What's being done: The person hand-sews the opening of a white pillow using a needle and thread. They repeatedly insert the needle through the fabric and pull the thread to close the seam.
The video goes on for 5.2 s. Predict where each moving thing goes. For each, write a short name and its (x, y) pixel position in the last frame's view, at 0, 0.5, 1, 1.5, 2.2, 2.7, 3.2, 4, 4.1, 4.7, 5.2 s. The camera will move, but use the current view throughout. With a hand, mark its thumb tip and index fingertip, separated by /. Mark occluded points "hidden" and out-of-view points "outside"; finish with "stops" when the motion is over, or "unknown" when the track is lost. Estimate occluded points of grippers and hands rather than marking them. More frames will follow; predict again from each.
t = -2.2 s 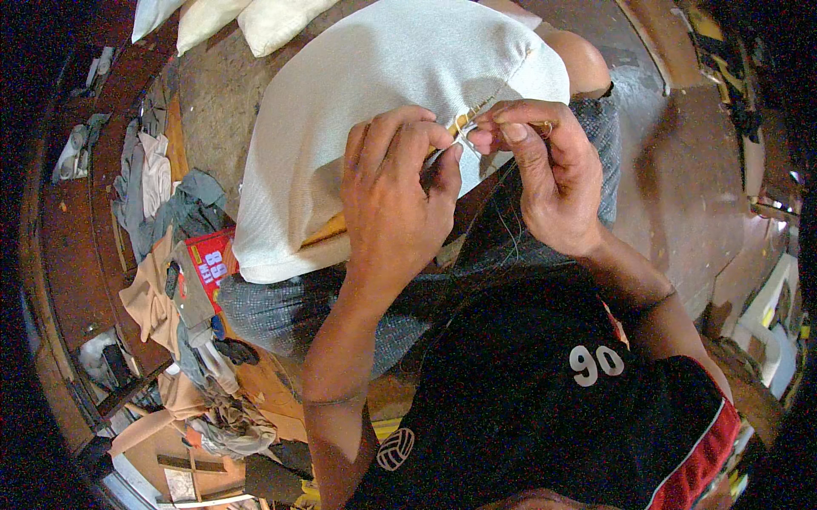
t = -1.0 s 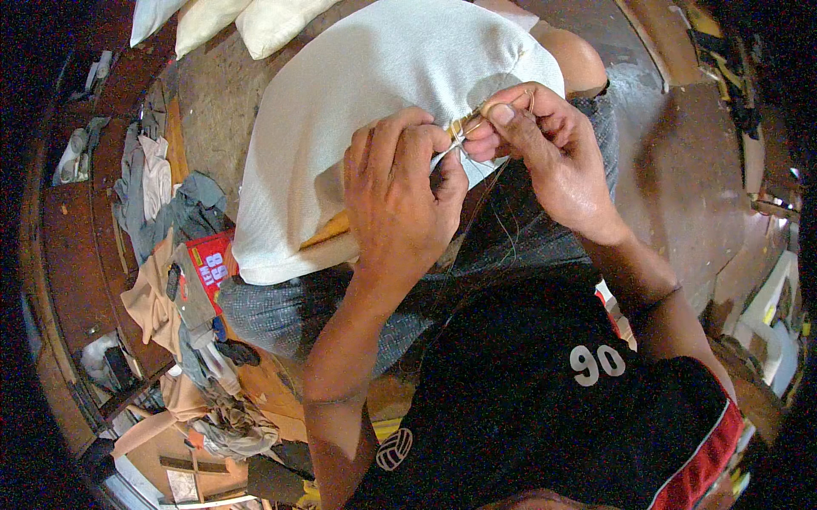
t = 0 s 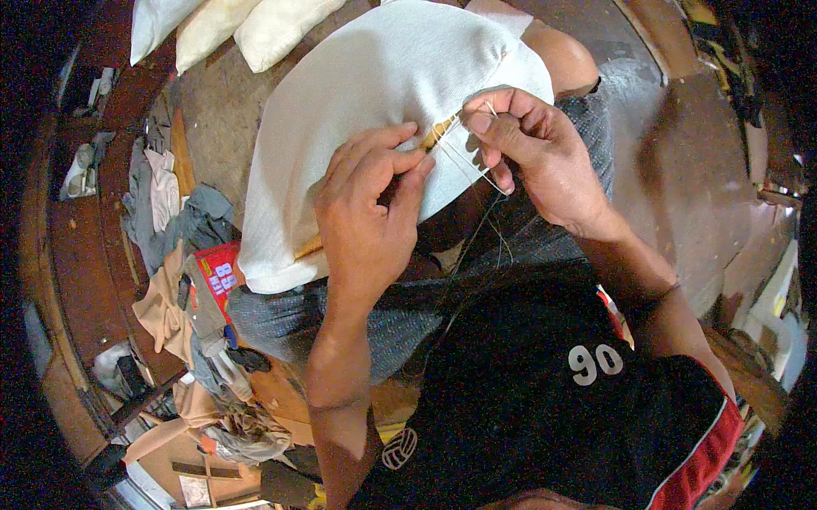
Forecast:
white pillow with yellow filling: (377, 108) (375, 135) (375, 135) (375, 135) (375, 135) (375, 135) (365, 112) (362, 118) (366, 117) (370, 118) (373, 116)
sewing needle with thread: (443, 135) (340, 185) (414, 187) (383, 291) (475, 239) (421, 284) (485, 120) (490, 120) (492, 120) (478, 133) (481, 140)
left hand: (419, 164)/(412, 158) (205, 316)/(206, 317) (241, 414)/(233, 405) (316, 449)/(315, 447) (266, 433)/(262, 431) (407, 305)/(398, 305) (378, 167)/(383, 134) (415, 168)/(409, 154) (414, 168)/(409, 151) (418, 164)/(418, 146) (426, 167)/(419, 156)
right hand: (477, 116)/(467, 116) (488, 163)/(475, 139) (601, 163)/(554, 110) (535, 154)/(511, 127) (471, 266)/(442, 265) (475, 326)/(443, 266) (527, 108)/(503, 86) (499, 112)/(482, 86) (516, 114)/(497, 86) (509, 128)/(492, 114) (505, 132)/(492, 121)

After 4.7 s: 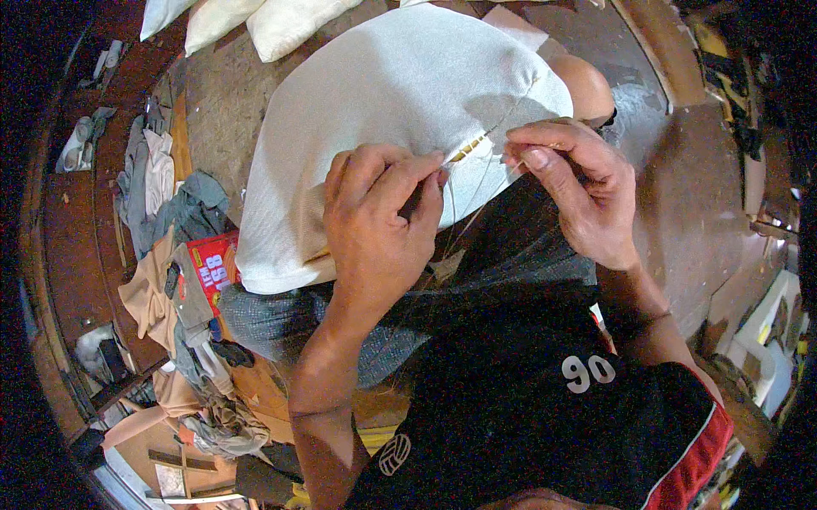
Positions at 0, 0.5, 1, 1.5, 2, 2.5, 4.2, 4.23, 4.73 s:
sewing needle with thread: (498, 156) (500, 162) (489, 152) (473, 151) stops
left hand: (432, 179)/(435, 161) (440, 183)/(436, 171) (432, 150)/(422, 144) (431, 149)/(424, 142) (430, 151)/(423, 143) (433, 169)/(424, 163) (429, 164)/(429, 153) stops
right hand: (530, 154)/(514, 138) (525, 157)/(512, 144) (531, 159)/(512, 144) (510, 169)/(490, 154) (507, 171)/(487, 156) (508, 164)/(492, 150) (517, 152)/(495, 146) stops

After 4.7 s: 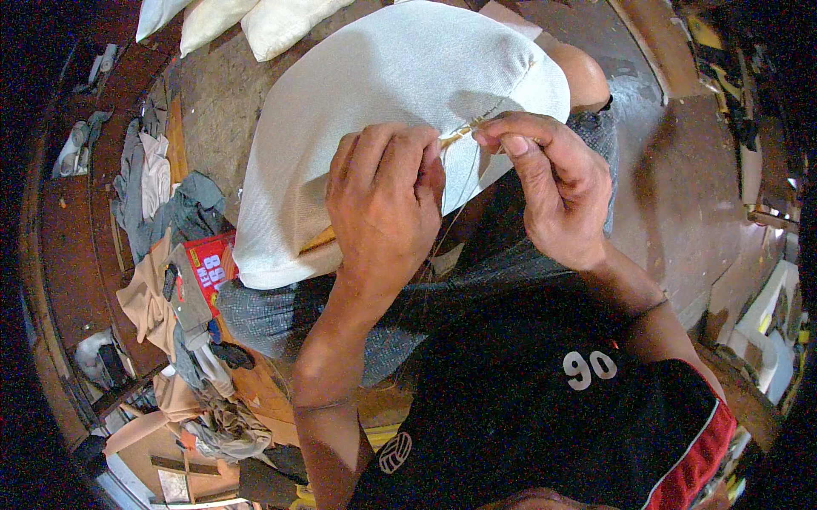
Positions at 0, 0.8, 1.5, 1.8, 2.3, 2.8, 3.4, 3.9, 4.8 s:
white pillow with yellow filling: (383, 108) (381, 110) (383, 110) (383, 111) (381, 111) (380, 112) (382, 107) (382, 104) (385, 130)
sewing needle with thread: (470, 133) (470, 133) (475, 130) (471, 131) (465, 133) (465, 133) (466, 132) (450, 137) (336, 177)
left hand: (429, 151)/(429, 140) (428, 151)/(427, 140) (427, 152)/(429, 140) (428, 152)/(429, 136) (425, 151)/(427, 139) (427, 151)/(428, 137) (426, 150)/(425, 135) (433, 148)/(431, 138) (196, 320)/(192, 311)
right hand: (515, 135)/(493, 131) (512, 142)/(494, 135) (517, 134)/(497, 130) (512, 137)/(493, 132) (505, 133)/(484, 133) (507, 128)/(480, 128) (511, 111)/(479, 112) (494, 116)/(464, 117) (520, 129)/(478, 105)

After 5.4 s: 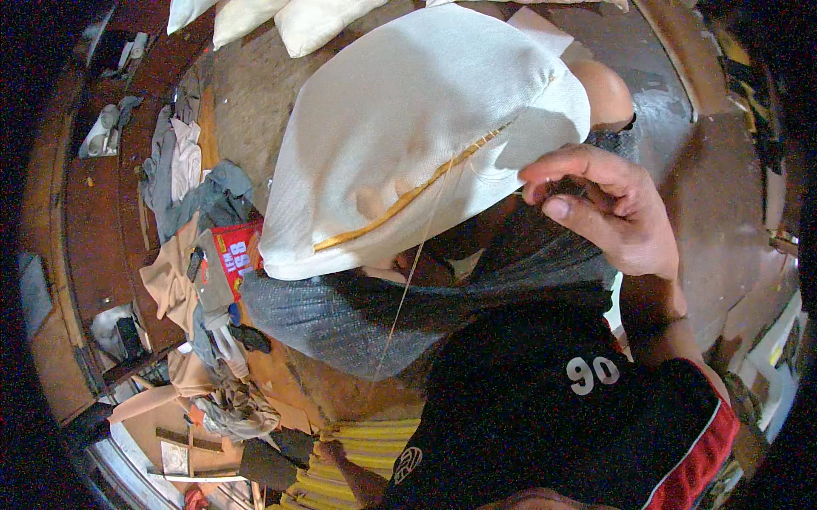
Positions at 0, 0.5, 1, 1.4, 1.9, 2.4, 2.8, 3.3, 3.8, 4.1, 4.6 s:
white pillow with yellow filling: (411, 138) (411, 138) (411, 138) (411, 138) (399, 126) (381, 143) (369, 151) (365, 156) (374, 147) (387, 131) (395, 136)
sewing needle with thread: (408, 280) (431, 262) (476, 252) (472, 207) (469, 196) stops
left hand: (317, 427)/(317, 425) (415, 314)/(407, 296) (396, 391)/(397, 370) (359, 249)/(359, 222) (400, 186)/(398, 164) (371, 202)/(374, 184) (376, 219)/(377, 203) (385, 226)/(386, 207) (433, 218)/(421, 191) (445, 198)/(434, 172) (437, 189)/(432, 174)
right hand: (547, 204)/(527, 173) (540, 207)/(537, 196) (487, 309)/(451, 289) (551, 156)/(534, 135) (477, 161)/(456, 146) (491, 157)/(471, 137) (496, 158)/(481, 139) (474, 180)/(459, 160) (506, 138)/(481, 122) (507, 151)/(485, 130) (507, 169)/(494, 147)

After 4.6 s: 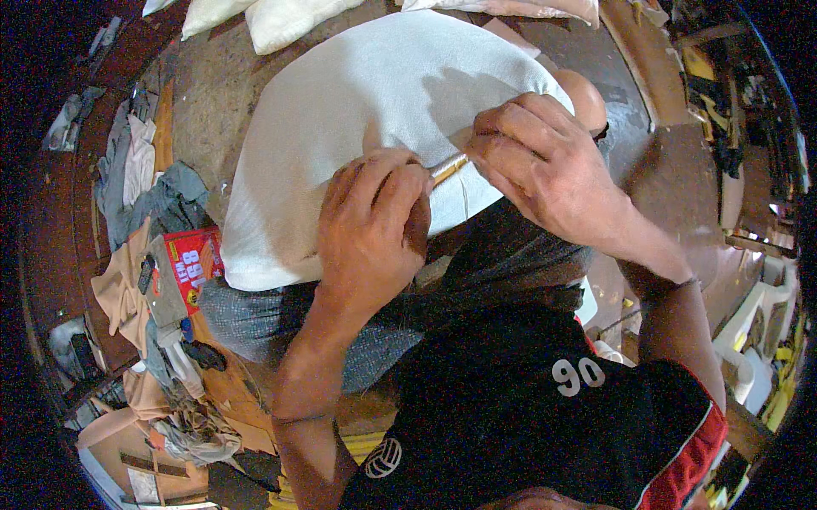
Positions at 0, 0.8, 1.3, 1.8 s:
white pillow with yellow filling: (380, 130) (391, 132) (395, 132) (400, 130)
sewing needle with thread: (465, 195) (439, 219) (431, 221) (423, 224)
right hand: (495, 169)/(485, 145) (448, 264)/(425, 255) (434, 285)/(417, 284) (422, 311)/(405, 306)

